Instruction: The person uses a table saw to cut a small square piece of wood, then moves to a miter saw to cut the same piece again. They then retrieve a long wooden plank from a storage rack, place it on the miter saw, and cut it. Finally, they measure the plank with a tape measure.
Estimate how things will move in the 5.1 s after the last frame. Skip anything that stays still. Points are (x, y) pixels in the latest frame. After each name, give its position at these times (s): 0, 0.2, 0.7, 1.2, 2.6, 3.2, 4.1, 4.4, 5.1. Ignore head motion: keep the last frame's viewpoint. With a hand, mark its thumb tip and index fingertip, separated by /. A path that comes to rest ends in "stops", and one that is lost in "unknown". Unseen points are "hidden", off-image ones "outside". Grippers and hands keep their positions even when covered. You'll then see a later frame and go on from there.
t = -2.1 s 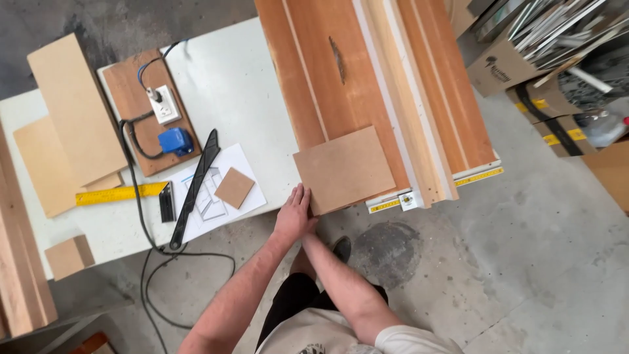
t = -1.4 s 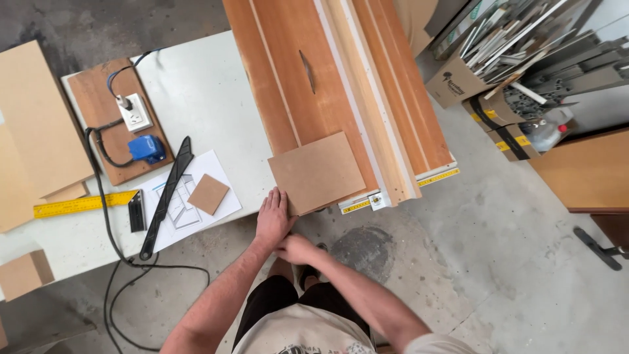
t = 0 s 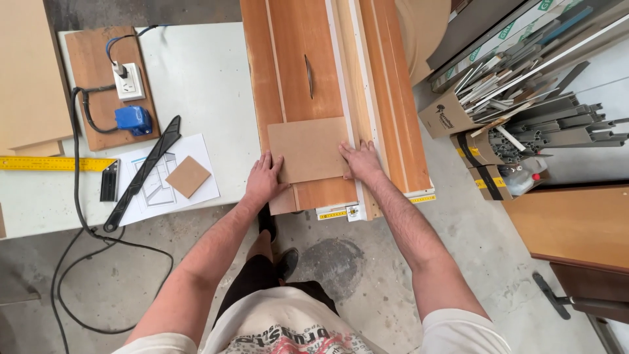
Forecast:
wide brown MDF panel: (309, 150) (309, 145) (308, 132) (306, 120) (290, 73) (261, 58) (244, 75) (238, 81) (237, 85)
narrow rectangular MDF piece: hidden hidden hidden hidden hidden (321, 36) (316, 1) outside (355, 226)
right hand: (346, 177)/(340, 146) (346, 172)/(341, 142) (345, 160)/(339, 130) unknown

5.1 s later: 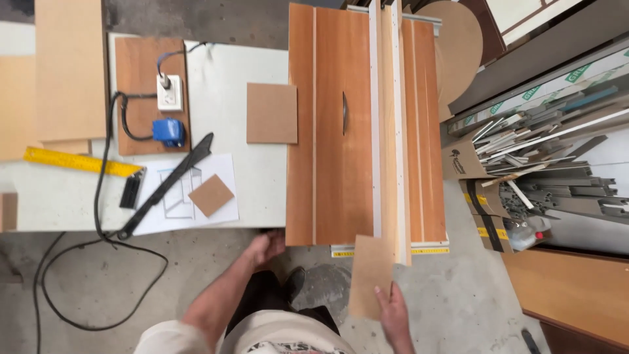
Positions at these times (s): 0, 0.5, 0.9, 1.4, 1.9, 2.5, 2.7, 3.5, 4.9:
narrow rectangular MDF piece: (371, 276) (364, 331) (348, 305) (232, 311) outside outside outside outside outside
left hand: (283, 235)/(287, 237) (281, 218)/(283, 218) (283, 229)/(283, 229) (219, 310)/(218, 302) outside outside outside (7, 273)/outside (138, 138)/(133, 141)
right hand: (379, 286)/(381, 280) (371, 341)/(372, 339) (357, 319)/(360, 317) (259, 325)/(240, 307) outside outside outside (76, 210)/(77, 211) (174, 93)/(182, 78)

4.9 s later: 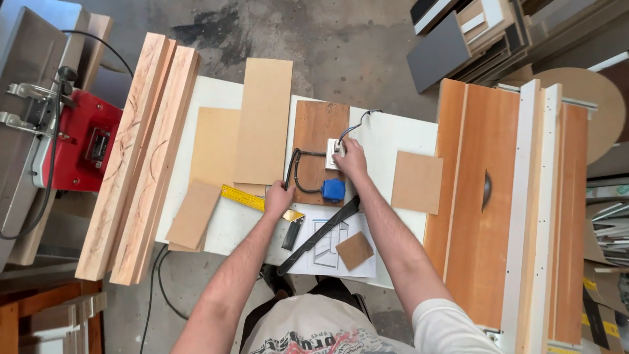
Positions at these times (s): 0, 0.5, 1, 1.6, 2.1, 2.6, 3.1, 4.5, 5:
narrow rectangular MDF piece: (194, 213) (194, 213) (194, 213) (194, 213) (194, 213) (194, 213) (194, 213) (137, 311) outside
wooden power board with white outlet and blue box: (318, 152) (318, 152) (318, 152) (318, 152) (318, 152) (322, 152) (323, 162) outside outside
plug with thin blue and black cord: (337, 147) (348, 136) (399, 269) (399, 255) (392, 228) hidden hidden hidden hidden
left hand: (296, 186)/(287, 185) (300, 191)/(288, 187) (301, 191)/(289, 186) (301, 191)/(291, 187) (292, 187)/(287, 187) (292, 185)/(291, 188) (298, 195)/(292, 188) outside outside
right hand: (337, 154)/(344, 141) (340, 146)/(346, 139) (394, 252)/(395, 255) (394, 246)/(408, 245) (396, 217)/(412, 220) (343, 172)/(351, 175) (344, 169)/(345, 174) (142, 300)/(152, 306) outside

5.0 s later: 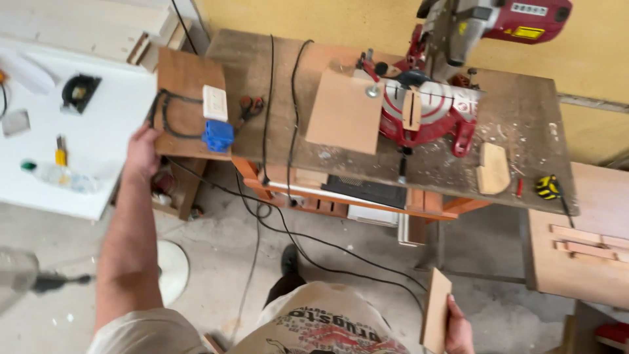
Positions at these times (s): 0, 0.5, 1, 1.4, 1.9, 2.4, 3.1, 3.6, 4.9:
narrow rectangular MDF piece: (435, 310) (381, 260) (368, 233) (387, 219) (400, 195) (400, 181) (387, 182) (380, 183) (378, 172)
wooden power board with white outlet and blue box: (193, 104) (200, 80) (211, 79) (222, 76) stops
black plug with thick black cord: (292, 202) (292, 202) (292, 202) (292, 202) (287, 201) (264, 270) (239, 153) outside (227, 70)
left hand: (159, 130)/(154, 123) (169, 101)/(174, 95) (178, 95)/(184, 90) (244, 132)/(245, 134) (302, 192)/(297, 188) (272, 256)/(269, 261) (245, 124)/(252, 144) outside (218, 35)/(227, 47)
right hand: (447, 295)/(437, 300) (399, 247)/(391, 256) (387, 223)/(380, 232) (410, 213)/(400, 220) (418, 183)/(411, 186) (414, 164)/(404, 170) (404, 168)/(396, 178) (401, 175)/(392, 180) (402, 165)/(395, 169)

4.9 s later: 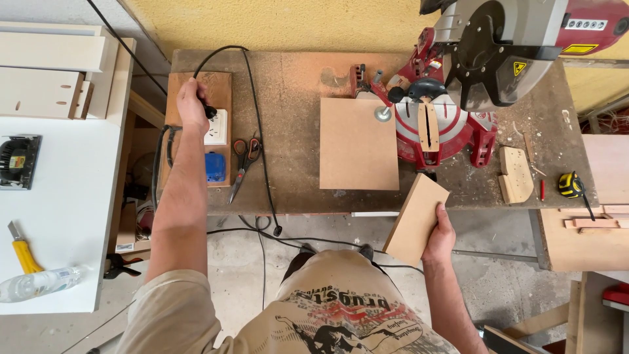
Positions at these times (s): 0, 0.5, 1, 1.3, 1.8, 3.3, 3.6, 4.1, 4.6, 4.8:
narrow rectangular MDF piece: (416, 219) (413, 216) (409, 207) (412, 202) (412, 197) (455, 148) (441, 129) (438, 127) (433, 120) (430, 121)
left hand: (192, 80)/(206, 92) (186, 83)/(198, 91) (191, 85)/(200, 96) (195, 88)/(204, 100) (202, 95)/(212, 110) (417, 162)/(411, 149) (403, 165)/(403, 162) (410, 145)/(411, 135) (402, 135)/(398, 138) (399, 137)/(396, 138)
right hand: (441, 207)/(431, 208) (439, 202)/(429, 203) (436, 192)/(428, 189) (440, 187)/(432, 184) (441, 182)/(433, 178) (492, 161)/(492, 151) (472, 146)/(478, 137) (468, 144)/(475, 139) (464, 139)/(468, 137) (461, 139)/(465, 137)

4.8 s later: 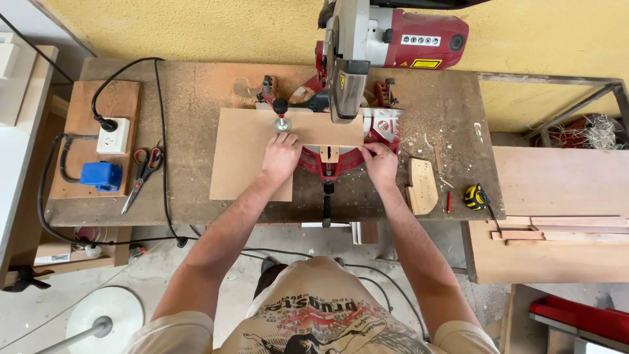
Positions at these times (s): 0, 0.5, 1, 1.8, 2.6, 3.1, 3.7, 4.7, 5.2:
narrow rectangular MDF piece: (328, 129) (324, 129) (325, 132) (313, 129) (315, 130) (315, 129) (315, 129) (321, 131) (327, 127)
red and silver miter saw head: (367, 51) (367, 51) (368, 63) (358, 107) (361, 113) (360, 116) (361, 118) (365, 51) (365, 51)
left hand: (300, 144)/(298, 146) (308, 148)/(310, 132) (308, 147)/(311, 130) (301, 142)/(309, 131) (307, 139)/(311, 132) stops
right hand: (359, 147)/(363, 146) (379, 108)/(387, 110) (392, 28)/(422, 32) (363, 144)/(380, 125) (368, 155)/(381, 140) (366, 159)/(377, 143) (365, 170)/(377, 153) (398, 85)/(416, 53) (359, 138)/(364, 140)

